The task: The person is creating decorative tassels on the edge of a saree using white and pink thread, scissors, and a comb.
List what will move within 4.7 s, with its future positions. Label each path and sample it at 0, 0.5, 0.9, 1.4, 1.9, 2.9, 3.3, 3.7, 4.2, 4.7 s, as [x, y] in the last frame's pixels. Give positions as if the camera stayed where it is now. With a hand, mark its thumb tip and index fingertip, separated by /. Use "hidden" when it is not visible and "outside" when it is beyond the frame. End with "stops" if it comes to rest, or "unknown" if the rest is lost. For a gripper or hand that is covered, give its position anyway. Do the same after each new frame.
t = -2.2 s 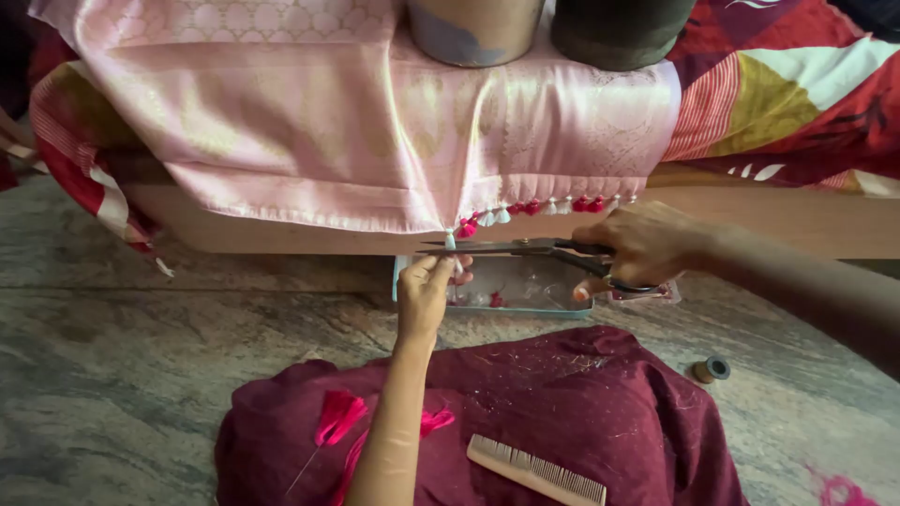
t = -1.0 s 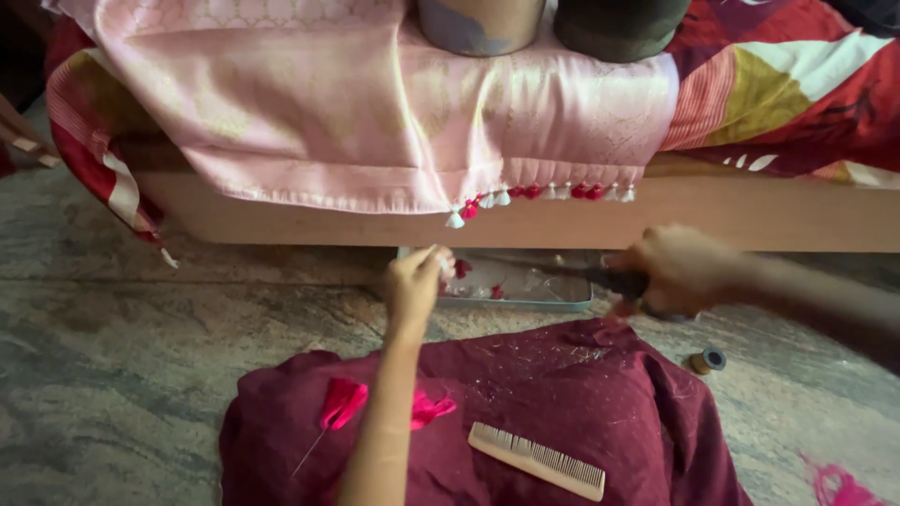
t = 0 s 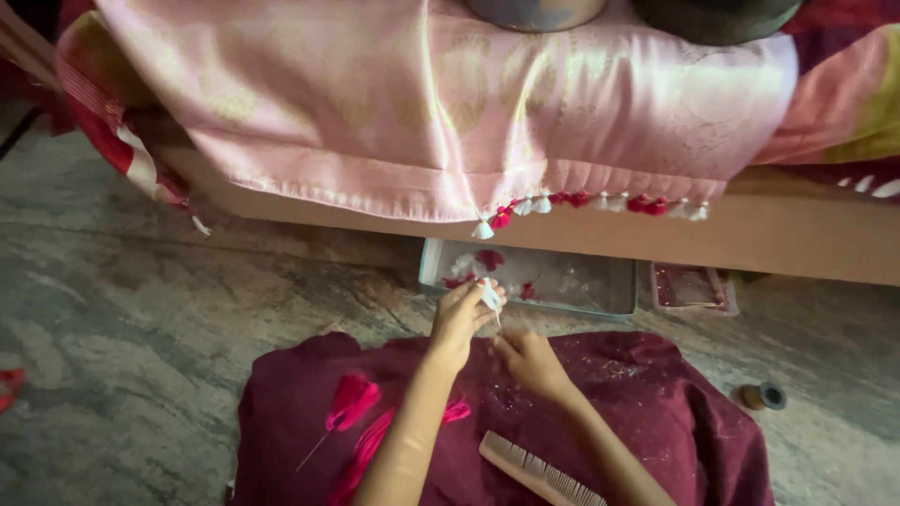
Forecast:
short white thread bundle on a needle: [491, 298] [527, 373] [504, 457] stops
pink saree with tassels: [436, 105] [436, 105] [436, 105] [463, 74] [484, 82] [464, 89] [460, 81] [471, 85] [472, 77] [463, 77]
left hand: [481, 284]/[493, 285] [460, 265]/[456, 268] [466, 237]/[462, 243] [495, 240]/[508, 221] [491, 209]/[487, 194] [506, 234]/[510, 231] [504, 231]/[501, 227] [492, 212]/[512, 213] [518, 238]/[529, 224] [527, 227]/[527, 220]
right hand: [492, 338]/[496, 357] [522, 425]/[516, 441] unknown

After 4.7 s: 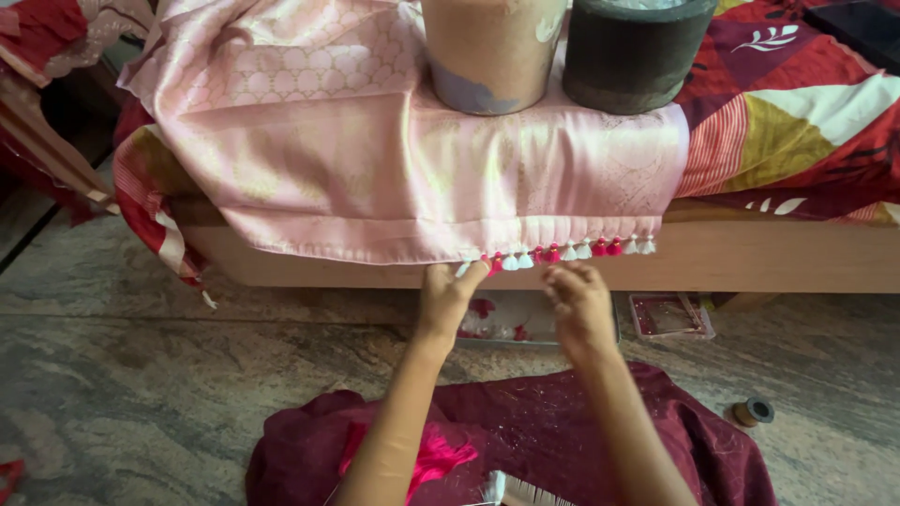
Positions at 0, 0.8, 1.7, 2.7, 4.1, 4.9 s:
short white thread bundle on a needle: [495, 486] [495, 486] [495, 486] [475, 459] outside outside
long white thread bundle: hidden hidden hidden outside [641, 442] [684, 405]
pink saree with tassels: [411, 148] [409, 155] [422, 186] stops
left hand: [486, 264]/[487, 258] [454, 256]/[464, 262] [451, 288]/[482, 270] [445, 478]/[455, 449] [586, 462]/[592, 463] [640, 455]/[656, 455]
right hand: [550, 275]/[561, 261] [703, 225]/[704, 221] [626, 394]/[616, 387] outside [702, 442]/[689, 436] [718, 391]/[698, 377]

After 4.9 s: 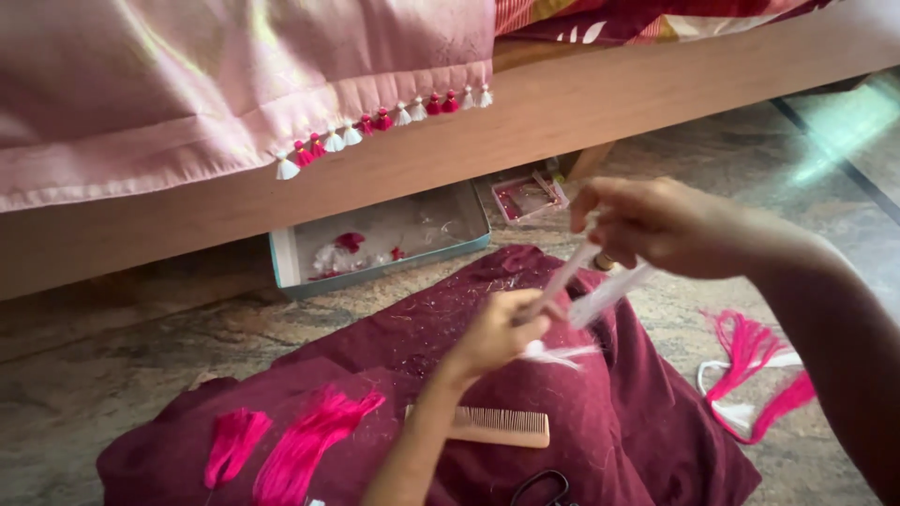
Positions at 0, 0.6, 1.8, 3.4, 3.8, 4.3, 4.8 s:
beige comb: [485, 426] [452, 421] [415, 407] [533, 280] [490, 322] [559, 265] [498, 350]
long white thread bundle: [574, 266] [484, 332] [485, 356] hidden [472, 397] stops
left hand: [550, 328]/[563, 323] [384, 337]/[389, 320] [386, 412]/[378, 399] unknown
right hand: [597, 238]/[579, 233] [512, 428]/[497, 395] [495, 427]/[484, 411] [590, 332]/[587, 323] [562, 338]/[557, 327] [574, 322]/[570, 308] [578, 353]/[569, 338]

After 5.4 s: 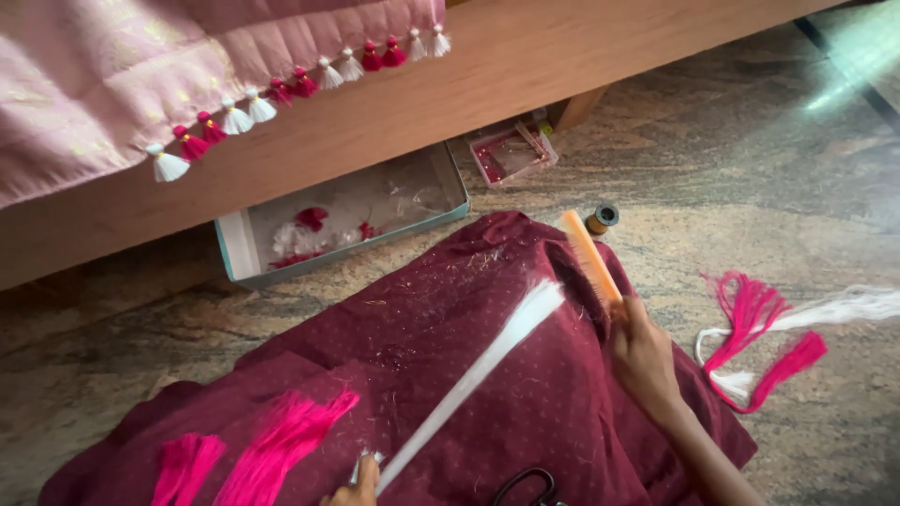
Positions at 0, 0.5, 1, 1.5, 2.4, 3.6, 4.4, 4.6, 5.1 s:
beige comb: [592, 263] [528, 351] [477, 409] [615, 286] [475, 481] stops
long white thread bundle: [471, 377] [470, 377] [475, 370] [471, 377] [462, 380] [410, 381] [355, 395] [355, 392] [357, 375]
left hand: [370, 476]/[372, 469] [372, 477]/[375, 467] [368, 486]/[372, 461] [371, 491]/[372, 462] [356, 441]/[355, 432] [232, 384]/[213, 372] [508, 422]/[494, 413] [496, 423]/[490, 406] [475, 381]/[472, 377]
right hand: [606, 324]/[601, 319] [617, 374]/[607, 359] [574, 415]/[558, 388] [645, 350]/[641, 341] [487, 421]/[486, 388] [578, 366]/[568, 369] [507, 413]/[495, 406] [507, 404]/[498, 401] [532, 247]/[526, 246]

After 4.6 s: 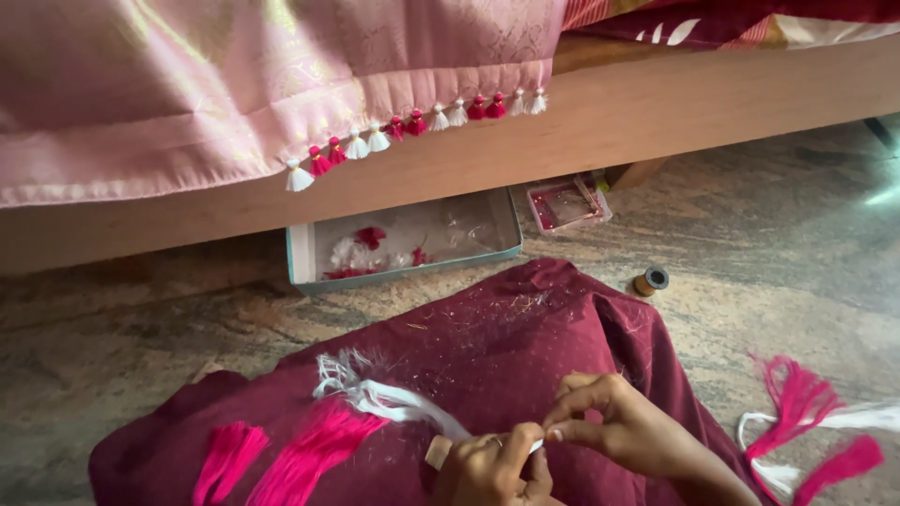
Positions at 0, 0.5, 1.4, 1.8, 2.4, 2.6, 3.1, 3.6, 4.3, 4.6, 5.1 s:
long white thread bundle: [402, 402] [401, 386] [391, 367] [385, 373] [385, 409] [380, 418] [378, 419] [376, 425] [366, 413] [376, 413] [375, 420]
sewing needle: hidden hidden hidden [597, 224] [519, 422] [520, 439] [511, 449] [487, 435] [471, 438] [480, 490] [489, 486]
left hand: [536, 455]/[532, 437] [516, 409]/[511, 405] [483, 367]/[480, 359] [466, 370]/[468, 365] [468, 418]/[470, 422] [465, 438]/[469, 441] [468, 443]/[472, 442] [454, 423]/[462, 428] [454, 424]/[465, 424] [463, 435]/[470, 432] [448, 428]/[457, 430]
right hand: [551, 437]/[542, 433] [577, 285]/[571, 283] [602, 197]/[603, 199] [600, 244]/[597, 238] [512, 426]/[514, 426] [520, 441]/[518, 444] [516, 446]/[517, 457] [503, 440]/[500, 445] [488, 456]/[481, 443] [479, 454]/[468, 431] [471, 436]/[472, 423]

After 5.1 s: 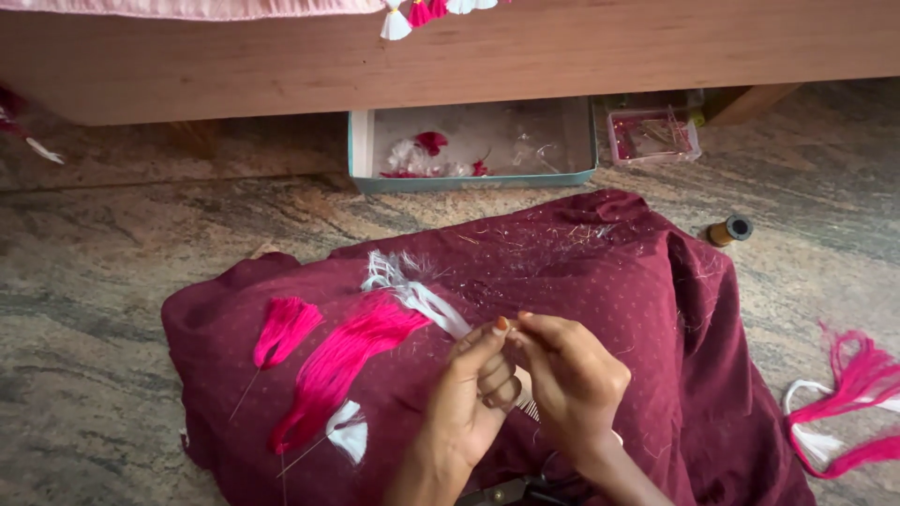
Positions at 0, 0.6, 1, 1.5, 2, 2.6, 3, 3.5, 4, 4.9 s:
long white thread bundle: [433, 306] [437, 309] [450, 313] [440, 307] [445, 309] [451, 314] stops
sewing needle: [536, 376] [543, 377] [548, 378] [607, 355] [659, 336] hidden hidden hidden hidden hidden
left hand: [498, 329]/[505, 332] [501, 328]/[515, 343] [533, 357]/[530, 333] [491, 321]/[505, 305] [513, 329]/[512, 301] [525, 343]/[524, 316] [521, 342]/[521, 317] [533, 352]/[529, 331] [539, 352]/[535, 334] [525, 349]/[522, 329]
right hand: [524, 332]/[528, 319] [539, 342]/[539, 333] [538, 340]/[527, 341] [592, 328]/[602, 319] [575, 364]/[569, 354] [551, 363]/[539, 356] [577, 355]/[577, 336] [572, 360]/[570, 355] [554, 354]/[544, 355] [557, 348]/[549, 346]

